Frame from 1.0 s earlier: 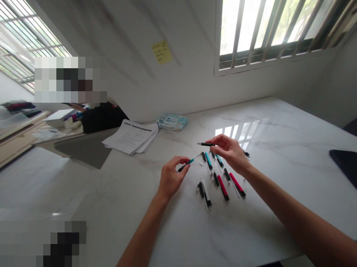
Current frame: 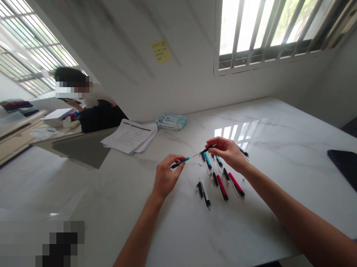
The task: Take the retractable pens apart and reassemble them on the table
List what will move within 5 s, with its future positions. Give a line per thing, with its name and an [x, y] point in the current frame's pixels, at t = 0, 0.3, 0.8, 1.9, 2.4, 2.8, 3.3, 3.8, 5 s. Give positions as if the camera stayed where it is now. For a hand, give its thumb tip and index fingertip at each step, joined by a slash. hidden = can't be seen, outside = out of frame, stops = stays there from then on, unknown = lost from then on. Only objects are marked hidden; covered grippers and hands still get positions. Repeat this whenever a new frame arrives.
teal retractable pen: [181, 162] [183, 162] [184, 163] [187, 164] [188, 164] [189, 164] [189, 164] [190, 164] [181, 162]
black pen grip section: [206, 150] [206, 151] [204, 153] [200, 159] [199, 159] [199, 160] [199, 161] [199, 161] [185, 171]
left hand: [184, 162]/[186, 160] [185, 163]/[188, 161] [187, 164]/[189, 162] [190, 165]/[194, 162] [190, 165]/[193, 162] [191, 165]/[194, 162] [191, 165]/[194, 163] [191, 166]/[194, 163] [179, 164]/[184, 163]
right hand: [209, 151]/[207, 144] [207, 153]/[205, 145] [205, 157]/[203, 151] [204, 162]/[202, 158] [203, 162]/[203, 161] [203, 161]/[204, 162] [203, 162]/[204, 163] [203, 163]/[203, 161] [204, 163]/[200, 162]

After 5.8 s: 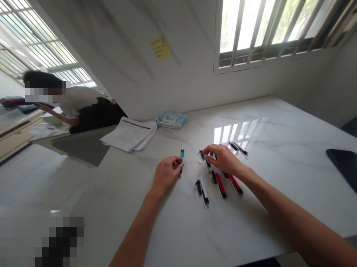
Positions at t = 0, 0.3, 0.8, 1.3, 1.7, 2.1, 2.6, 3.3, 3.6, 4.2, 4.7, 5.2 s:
teal retractable pen: [182, 158] [179, 160] [175, 160] [168, 163] stops
black pen grip section: [181, 171] [178, 170] [175, 172] [172, 174] stops
black pen grip section: [202, 156] [202, 156] [202, 156] [202, 156] [201, 154] [199, 149] [177, 157] [179, 159] [179, 158] [179, 158] [179, 158] [174, 155]
left hand: [183, 164]/[183, 163] [178, 163]/[178, 164] [179, 164]/[180, 162] [176, 163]/[179, 161] [178, 162]/[180, 159] [181, 158]/[182, 157] [182, 160]/[178, 157] [182, 160]/[182, 158] [183, 159]/[182, 159] [183, 159]/[182, 159] [184, 160]/[182, 159] [182, 158]/[180, 155]
right hand: [208, 157]/[203, 156] [208, 157]/[204, 156] [210, 155]/[202, 150] [202, 151]/[195, 146] [202, 159]/[194, 143] [197, 156]/[191, 141] [187, 154]/[186, 150] [187, 154]/[186, 153] [186, 157]/[185, 154] [184, 151]/[188, 159] [184, 158]/[185, 158] [182, 159]/[186, 163]

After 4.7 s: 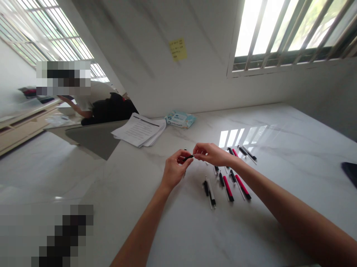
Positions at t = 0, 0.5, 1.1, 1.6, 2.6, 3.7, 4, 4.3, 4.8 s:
black pen grip section: [189, 156] [184, 152] [180, 149] [182, 149] [180, 148] [193, 156] stops
teal retractable pen: [216, 168] [216, 168] [216, 168] [216, 158] [189, 155] [198, 159] stops
left hand: [194, 158]/[191, 157] [192, 156]/[190, 153] [188, 153]/[186, 150] [190, 154]/[189, 151] [187, 151]/[187, 149] [198, 160]/[197, 157] stops
right hand: [194, 157]/[194, 156] [192, 157]/[195, 162] [217, 170]/[205, 149] [218, 165]/[204, 148] [205, 159]/[204, 155] [197, 152]/[195, 152] [198, 152]/[196, 153] [197, 154]/[195, 154] [212, 162]/[216, 160]

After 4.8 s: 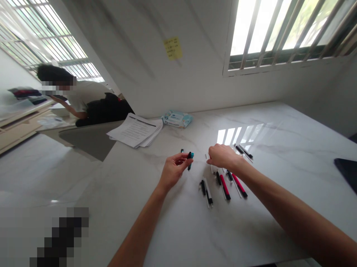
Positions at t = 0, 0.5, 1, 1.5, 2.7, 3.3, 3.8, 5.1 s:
black pen grip section: [189, 156] [188, 155] [188, 156] [190, 157] [181, 153] [180, 151] [189, 157] [190, 157]
teal retractable pen: [191, 159] [189, 160] [189, 160] [191, 162] [185, 157] [184, 158] [190, 161] [190, 162]
thin white ink refill: [211, 168] [206, 156] [203, 155] [196, 144] [183, 145] [180, 143] [194, 148] [195, 148]
small pen spring: [199, 165] [199, 165] [199, 165] [199, 165] [199, 165] [191, 164] [198, 138] [196, 141]
left hand: [194, 160]/[193, 157] [193, 160]/[192, 156] [193, 160]/[192, 157] [194, 161]/[193, 159] [188, 156]/[187, 153] [186, 154]/[185, 151] [193, 161]/[193, 158] [194, 161]/[193, 158]
right hand: [209, 161]/[212, 159] [214, 158]/[213, 158] [210, 158]/[211, 156] [202, 146]/[198, 147] [190, 155]/[190, 151] [195, 161]/[193, 163] [198, 137]/[200, 134] [196, 142]/[196, 136]

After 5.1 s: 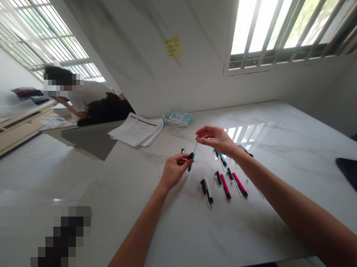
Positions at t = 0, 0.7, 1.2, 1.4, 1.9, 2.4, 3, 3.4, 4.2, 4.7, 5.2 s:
black pen grip section: [190, 156] [191, 155] [201, 133] [205, 137] [204, 140] [201, 145] [195, 152] [195, 152] [195, 153] [195, 154] [195, 156]
teal retractable pen: [191, 161] [191, 163] [185, 157] [184, 156] [185, 157] [185, 157] stops
left hand: [195, 160]/[193, 157] [195, 160]/[195, 157] [189, 158]/[190, 154] [187, 156]/[189, 153] [188, 157]/[189, 154] [188, 158]/[190, 154] stops
right hand: [196, 141]/[197, 135] [191, 159]/[190, 155] [202, 135]/[197, 133] [205, 138]/[200, 134] [207, 142]/[201, 137] [204, 146]/[198, 142] [198, 150]/[195, 148] [200, 150]/[201, 152] [197, 152]/[200, 152] [198, 151]/[201, 153] [199, 153]/[204, 157]

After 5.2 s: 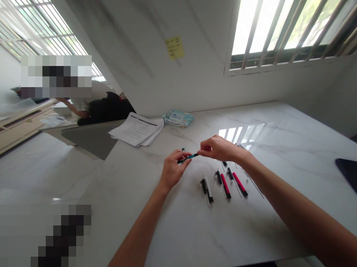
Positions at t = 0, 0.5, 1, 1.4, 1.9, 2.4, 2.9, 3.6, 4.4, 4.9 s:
black pen grip section: [195, 155] [199, 157] [193, 164] [187, 165] stops
left hand: [191, 159]/[192, 156] [187, 155]/[187, 147] [183, 159]/[183, 157] [184, 161]/[185, 156] [184, 161]/[187, 158] [184, 161]/[186, 158] [183, 158]/[183, 152] [188, 157]/[189, 153] [189, 158]/[191, 154] [189, 159]/[191, 155]
right hand: [199, 153]/[205, 156] [203, 160]/[198, 158] [196, 166]/[192, 163] [189, 166]/[187, 162] [188, 168]/[186, 169] [189, 171]/[187, 170] [195, 162]/[191, 159] [224, 154]/[214, 147] [217, 155]/[210, 155] [216, 153]/[210, 153]

